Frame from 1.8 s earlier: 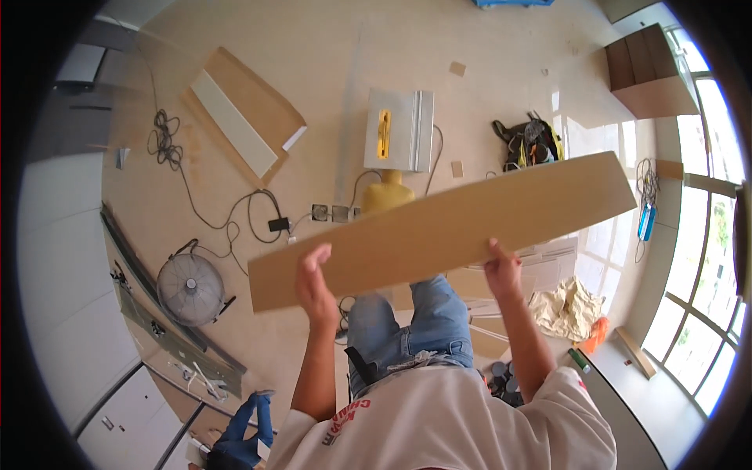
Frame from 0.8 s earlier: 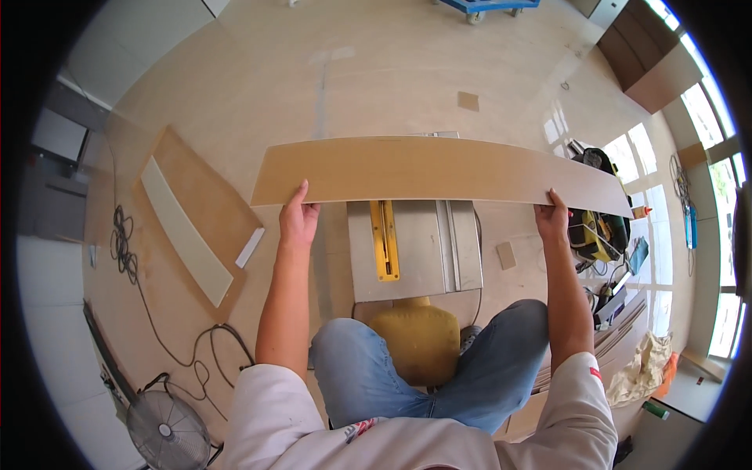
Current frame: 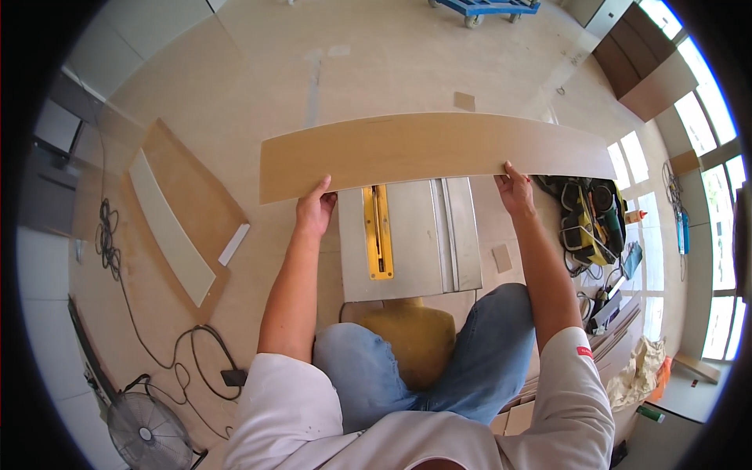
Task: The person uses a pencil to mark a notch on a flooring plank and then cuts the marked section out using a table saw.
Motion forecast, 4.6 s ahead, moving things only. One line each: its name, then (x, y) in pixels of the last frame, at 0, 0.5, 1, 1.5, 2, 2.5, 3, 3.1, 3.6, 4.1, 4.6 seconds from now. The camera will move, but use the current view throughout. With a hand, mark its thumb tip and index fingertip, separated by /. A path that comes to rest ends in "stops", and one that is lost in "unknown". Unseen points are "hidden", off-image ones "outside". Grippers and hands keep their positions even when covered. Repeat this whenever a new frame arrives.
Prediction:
long wood-grain flooring plank: (441, 146) (441, 154) (439, 157) (441, 159) (444, 163) (446, 171) (445, 173) (446, 173) (430, 151) (413, 158) (417, 160)
left hand: (327, 177)/(324, 171) (333, 182)/(328, 181) stops
right hand: (509, 164)/(512, 160) (516, 173)/(516, 170) (514, 177)/(514, 172) (515, 180)/(515, 175) (517, 185)/(517, 180) (519, 193)/(519, 187) (518, 195)/(519, 189) (520, 195)/(521, 188) (501, 169)/(505, 166) (489, 176)/(489, 173) (492, 181)/(492, 179)

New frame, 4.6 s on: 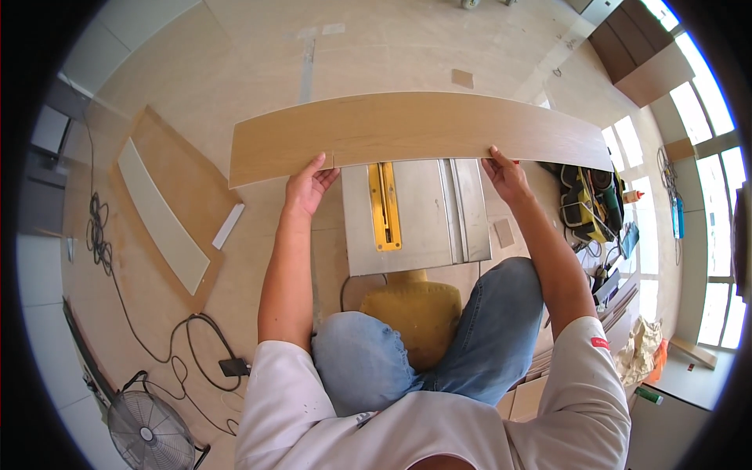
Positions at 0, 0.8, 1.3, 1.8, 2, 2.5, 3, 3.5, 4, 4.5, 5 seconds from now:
long wood-grain flooring plank: (421, 126) (424, 133) (425, 136) (428, 138) (427, 138) (405, 140) (385, 162) (432, 162) (428, 177) (386, 197) (374, 227)
left hand: (321, 155)/(322, 151) (321, 162)/(322, 157) (321, 168)/(322, 165) (322, 172)/(323, 167) (320, 168)/(321, 163) (188, 228)/(206, 206) (179, 267)/(188, 245) (238, 194)/(252, 188) (215, 261)/(218, 234) (175, 299)/(182, 278) (241, 421)/(229, 399)
right hand: (495, 148)/(495, 147) (495, 157)/(494, 155) (497, 161)/(494, 162) (497, 163)/(494, 163) (501, 159)/(497, 154) (511, 144)/(507, 137) (512, 142)/(509, 136) (556, 173)/(556, 167) (553, 171)/(555, 167) (523, 137)/(515, 129) (455, 118)/(454, 126)

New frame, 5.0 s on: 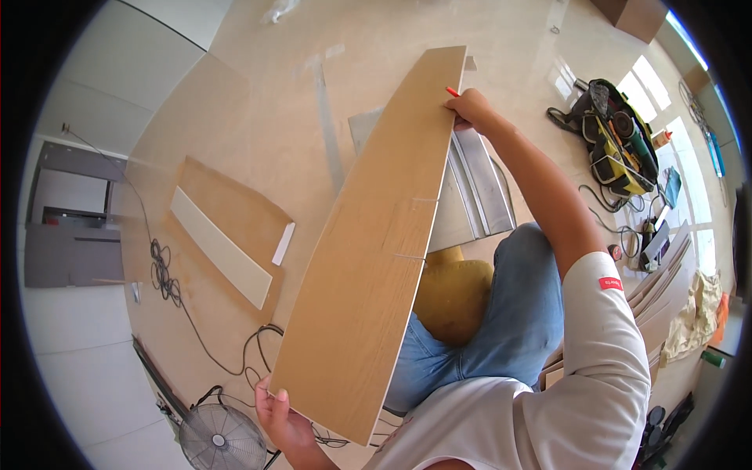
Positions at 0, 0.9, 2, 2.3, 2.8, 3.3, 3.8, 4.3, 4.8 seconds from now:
long wood-grain flooring plank: (382, 217) (370, 184) (376, 176) stops
red pencil: (456, 95) (425, 249) (440, 241) stops
left hand: (282, 393)/(275, 377) (326, 302)/(321, 299) (359, 254)/(334, 222) (363, 255)/(336, 222) stops
right hand: (449, 103)/(451, 111) (408, 263)/(420, 245) (426, 253)/(436, 244) stops

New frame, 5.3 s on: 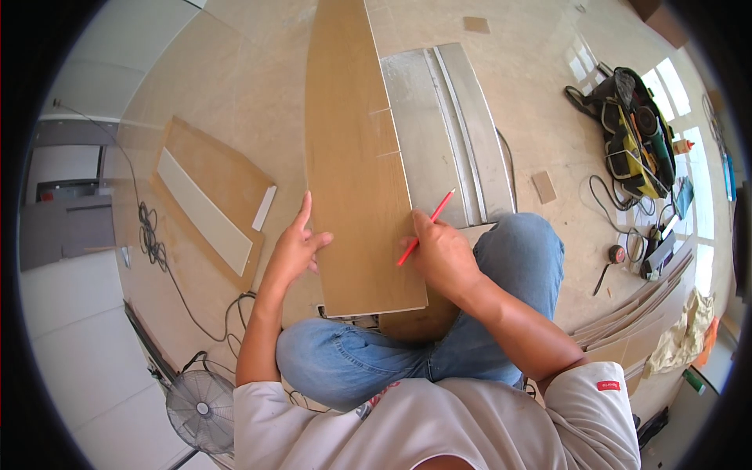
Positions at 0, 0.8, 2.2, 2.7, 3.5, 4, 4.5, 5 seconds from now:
left hand: (329, 237)/(306, 195) (338, 229)/(314, 188) (337, 226)/(313, 183) stops
right hand: (408, 242)/(421, 231) (414, 233)/(425, 222) (412, 229)/(423, 209) (414, 226)/(426, 213) stops

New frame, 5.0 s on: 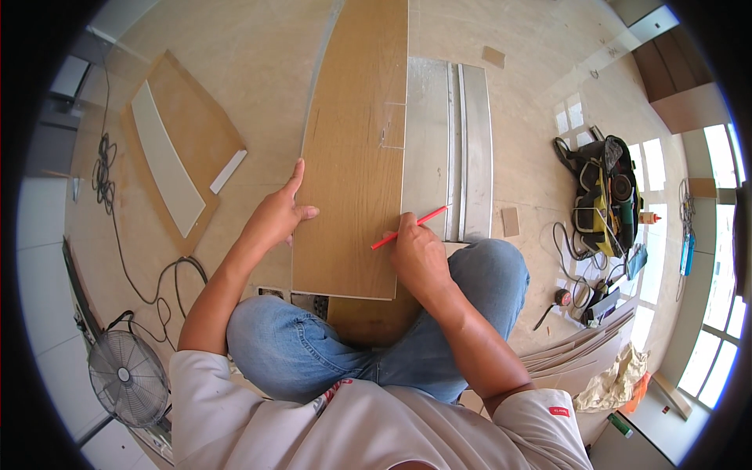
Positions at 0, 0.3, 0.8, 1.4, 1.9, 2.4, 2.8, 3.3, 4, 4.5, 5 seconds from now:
long wood-grain flooring plank: (355, 141) (355, 140) (356, 142) (358, 141) (353, 149) (351, 149) (351, 149) (333, 149) (336, 146) (352, 142) (356, 136)
red pencil: (409, 228) (409, 228) (409, 230) (408, 237) (405, 244) (404, 247) (408, 250) (436, 152) (495, 141) (417, 265) (413, 252)
left hand: (313, 213)/(300, 162) (313, 212)/(300, 161) (313, 216)/(299, 164) (314, 225)/(299, 171) (311, 234)/(293, 182) (311, 238)/(293, 185) (306, 237)/(286, 183) (280, 230)/(268, 185) (283, 216)/(273, 182) (310, 237)/(287, 193) (312, 221)/(291, 180)
right hand: (393, 233)/(407, 232) (393, 233)/(408, 232) (393, 237)/(407, 235) (405, 247)/(409, 244) (405, 255)/(406, 246) (404, 257)/(405, 251) (403, 262)/(408, 255) (439, 171)/(421, 158) (480, 146)/(485, 141) (397, 272)/(411, 249) (398, 264)/(409, 243)

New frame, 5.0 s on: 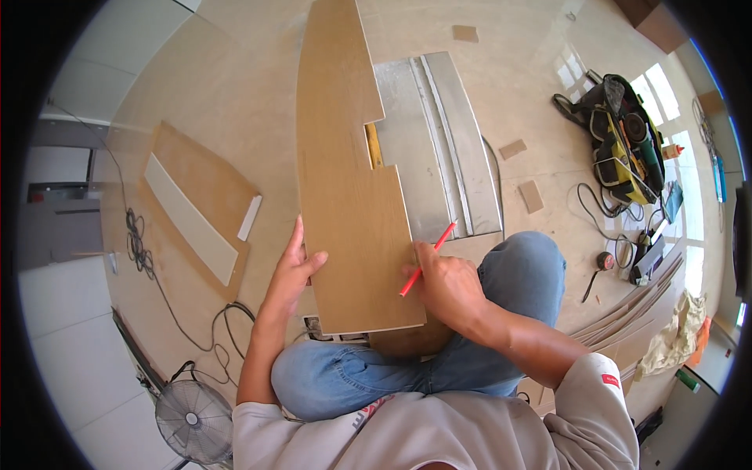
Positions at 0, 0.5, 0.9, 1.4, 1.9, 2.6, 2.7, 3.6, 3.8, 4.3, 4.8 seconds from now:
right hand: (415, 274)/(422, 251) (418, 262)/(428, 243) (418, 262)/(430, 246) (421, 263)/(434, 250) (423, 262)/(436, 257) stops

